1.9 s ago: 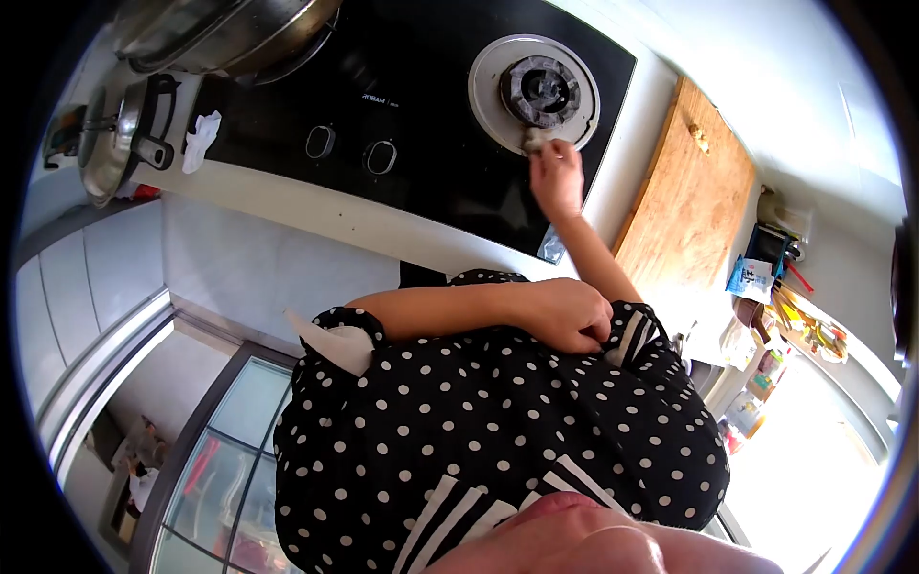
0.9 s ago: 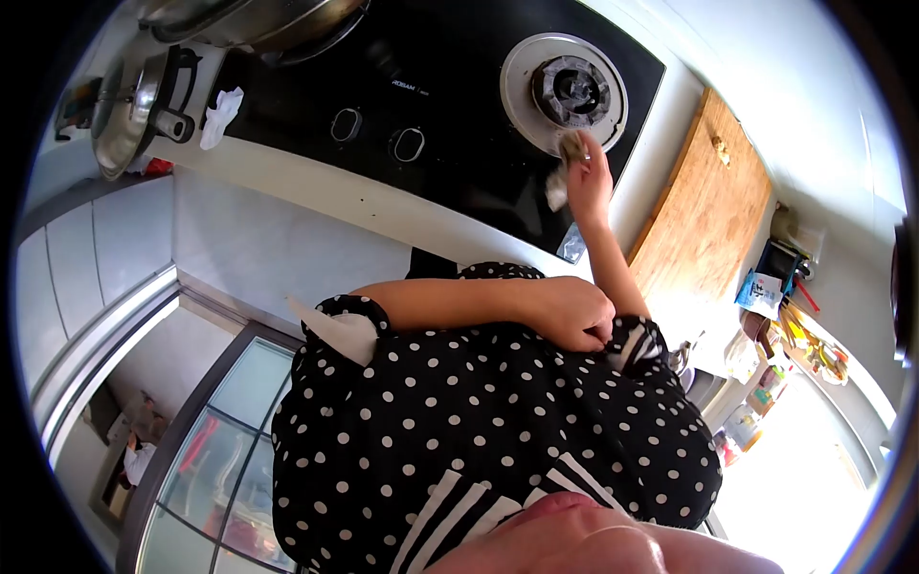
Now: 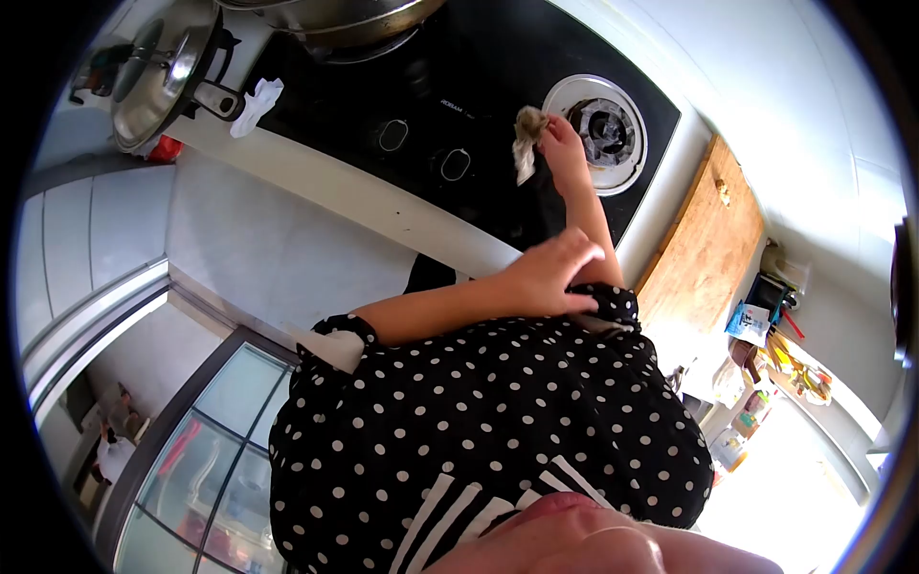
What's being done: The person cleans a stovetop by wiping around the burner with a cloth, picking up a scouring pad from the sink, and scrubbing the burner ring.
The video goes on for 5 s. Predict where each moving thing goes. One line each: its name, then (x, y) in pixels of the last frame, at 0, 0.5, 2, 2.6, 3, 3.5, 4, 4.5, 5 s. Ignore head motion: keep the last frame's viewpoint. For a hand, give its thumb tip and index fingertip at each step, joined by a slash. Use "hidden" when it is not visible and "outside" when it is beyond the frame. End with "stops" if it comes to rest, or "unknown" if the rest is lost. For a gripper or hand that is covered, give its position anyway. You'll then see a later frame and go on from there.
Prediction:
crumpled stained white cloth: (527, 139) (525, 143) (586, 56) (522, 59) (515, 90) (473, 74) (475, 86) stops
left hand: (589, 301)/(598, 258) (594, 344)/(593, 328) (605, 249)/(607, 240) (565, 281)/(572, 272) (543, 309)/(539, 301) (485, 359)/(491, 365) (533, 469)/(509, 465) (523, 561)/(498, 538) (567, 550)/(555, 541)
right hand: (535, 129)/(534, 112) (540, 140)/(538, 131) (586, 67)/(581, 64) (531, 71)/(533, 66) (521, 112)/(519, 102) (462, 100)/(467, 80) (644, 386)/(643, 379) (602, 492)/(602, 489) (588, 481)/(589, 482)

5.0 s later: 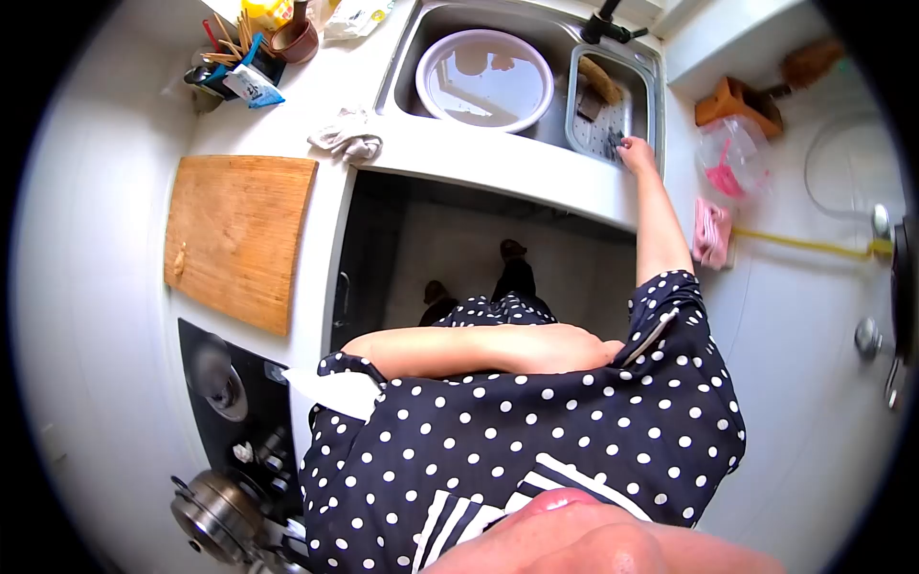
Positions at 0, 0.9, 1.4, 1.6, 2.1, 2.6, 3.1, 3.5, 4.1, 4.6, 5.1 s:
dark scouring pad: (615, 141) (612, 103) (323, 288) (259, 382) (226, 372) (207, 361) (216, 363) (208, 361) (212, 356) (203, 362) (206, 361)
left hand: (613, 374)/(610, 367) (672, 218)/(680, 217) (451, 430)/(472, 397) (361, 473)/(377, 447) (238, 451)/(247, 432) (226, 445)/(233, 428) (232, 460)/(241, 444) (234, 460)/(240, 445) (239, 469)/(246, 450) (234, 457)/(240, 440) (225, 460)/(228, 438)
right hand: (617, 148)/(622, 140) (602, 97)/(600, 89) (302, 282)/(305, 279) (250, 391)/(247, 381) (229, 372)/(219, 373) (207, 358)/(202, 360) (215, 361)/(213, 363) (205, 358)/(204, 359) (210, 353)/(209, 355) (203, 358)/(200, 363) (203, 358)/(203, 364)

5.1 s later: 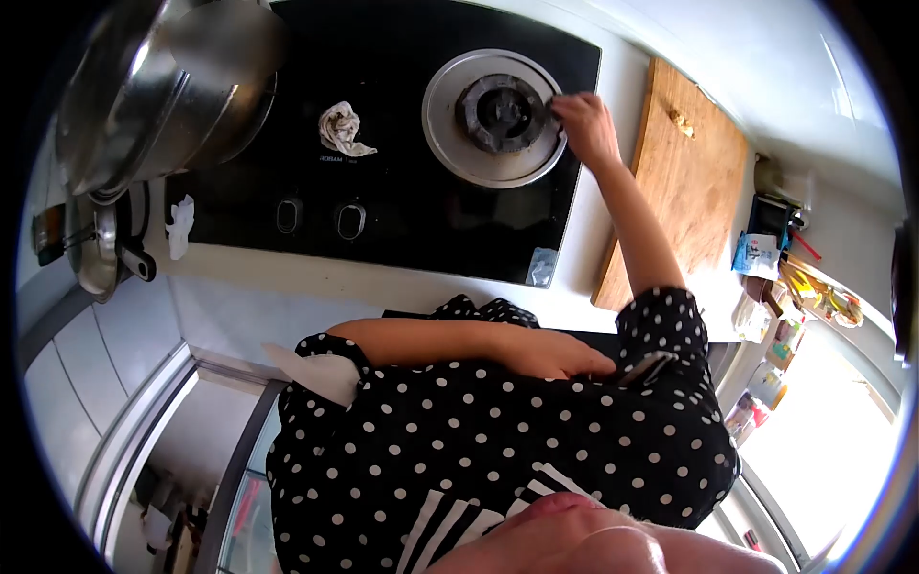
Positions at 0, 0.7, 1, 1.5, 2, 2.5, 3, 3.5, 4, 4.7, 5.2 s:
dark scouring pad: (553, 109) (551, 135) (544, 140) (549, 126) (553, 135) (550, 101) (545, 89) (551, 94) (532, 74) (549, 93) (556, 102)
left hand: (584, 401)/(601, 384) (586, 416)/(609, 398) (583, 427)/(594, 413) (583, 431)/(595, 415) (593, 430)/(597, 411) (625, 405)/(622, 383) (627, 390)/(637, 369) (626, 383)/(638, 362) (622, 381)/(629, 360) (600, 418)/(613, 394) (661, 257)/(671, 286)
right hand: (563, 112)/(550, 101) (561, 153)/(549, 138) (549, 154)/(542, 145) (556, 140)/(547, 128) (556, 151)/(545, 139) (556, 119)/(541, 109) (551, 109)/(537, 100) (560, 109)/(545, 106) (542, 88)/(524, 82) (559, 118)/(544, 97) (564, 115)/(550, 99)

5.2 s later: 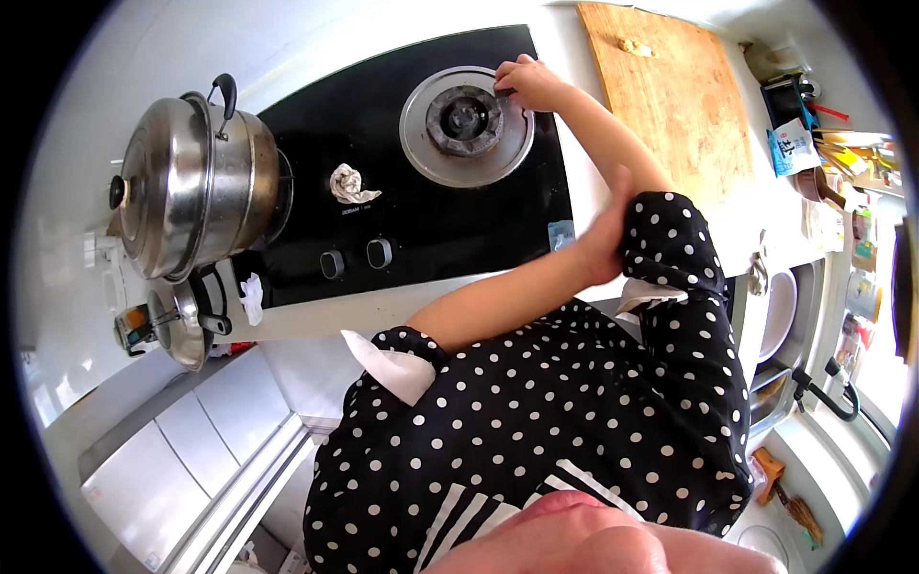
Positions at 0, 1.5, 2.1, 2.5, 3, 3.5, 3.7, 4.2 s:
dark scouring pad: (504, 89) (519, 123) (524, 119) (522, 121) (520, 120) (519, 102) (517, 120) (502, 150)
left hand: (628, 169)/(672, 199) (634, 384)/(619, 386) (647, 374)/(636, 372) (658, 353)/(645, 353) (661, 330)/(644, 340) (661, 324)/(643, 333) (648, 340)/(628, 342) (618, 383)/(596, 370)
right hand: (517, 96)/(499, 89) (513, 132)/(510, 126) (514, 129)/(513, 126) (514, 130)/(512, 117) (513, 129)/(510, 123) (512, 110)/(508, 112) (513, 131)/(512, 127) (501, 155)/(499, 160)

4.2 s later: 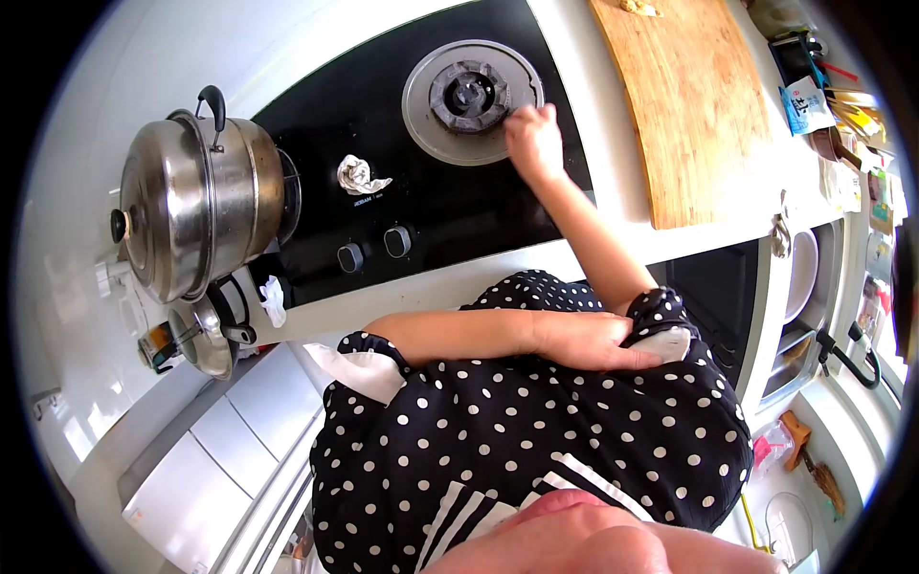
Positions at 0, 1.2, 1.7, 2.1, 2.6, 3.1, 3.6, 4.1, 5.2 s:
dark scouring pad: (513, 123) (524, 112) (537, 124) (506, 139) (531, 98) (521, 115) (490, 146) (496, 144) (484, 143)
left hand: (652, 365)/(629, 348) (612, 400)/(602, 369) (621, 402)/(596, 369) (624, 406)/(606, 373) (626, 402)/(613, 361) (611, 418)/(611, 375) (601, 417)/(608, 374) (589, 412)/(590, 376) (560, 420)/(572, 385)
right hand: (512, 129)/(511, 134) (520, 119)/(525, 95) (546, 114)/(552, 105) (509, 149)/(511, 126) (535, 120)/(521, 104) (528, 129)/(519, 125) (494, 152)/(488, 145) (498, 145)/(495, 134) (483, 142)/(484, 140)

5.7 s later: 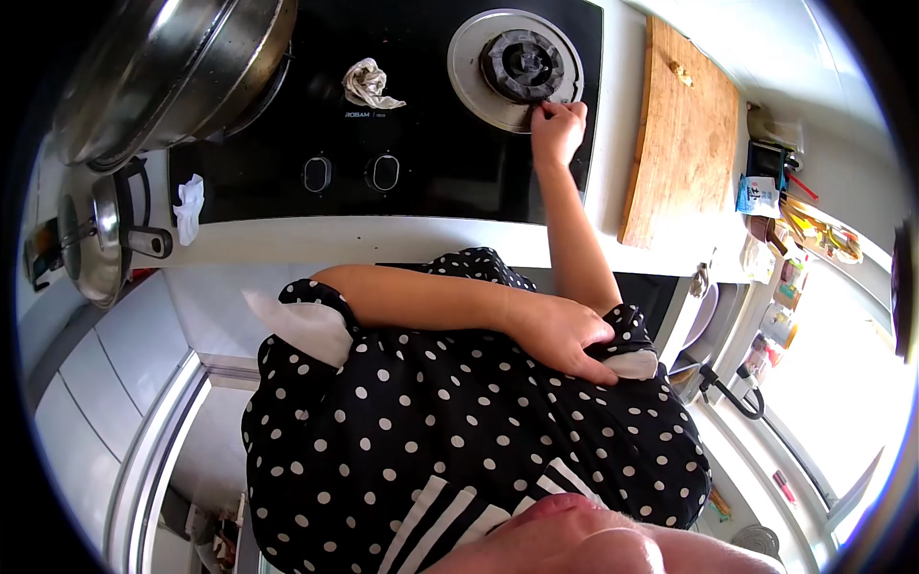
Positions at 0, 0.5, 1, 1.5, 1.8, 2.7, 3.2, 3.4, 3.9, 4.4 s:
dark scouring pad: (541, 112) (551, 108) (563, 96) (569, 96) (576, 67) (569, 80) (578, 62) (566, 94) (573, 80) (566, 58)
left hand: (613, 383)/(591, 357) (626, 383)/(601, 357) (640, 370)/(614, 345) (651, 358)/(624, 336) (658, 341)/(637, 318) (660, 318)/(647, 299) (664, 314)/(652, 303) (665, 324)/(651, 311) (648, 332)/(635, 317) (646, 315)/(636, 300)
right hand: (540, 109)/(542, 106) (555, 103)/(555, 101) (562, 96)/(562, 93) (560, 105)/(556, 99) (573, 67)/(576, 60) (564, 87)/(563, 81) (573, 65)/(577, 57) (560, 99)/(569, 90) (565, 86)/(575, 78) (563, 63)/(571, 57)

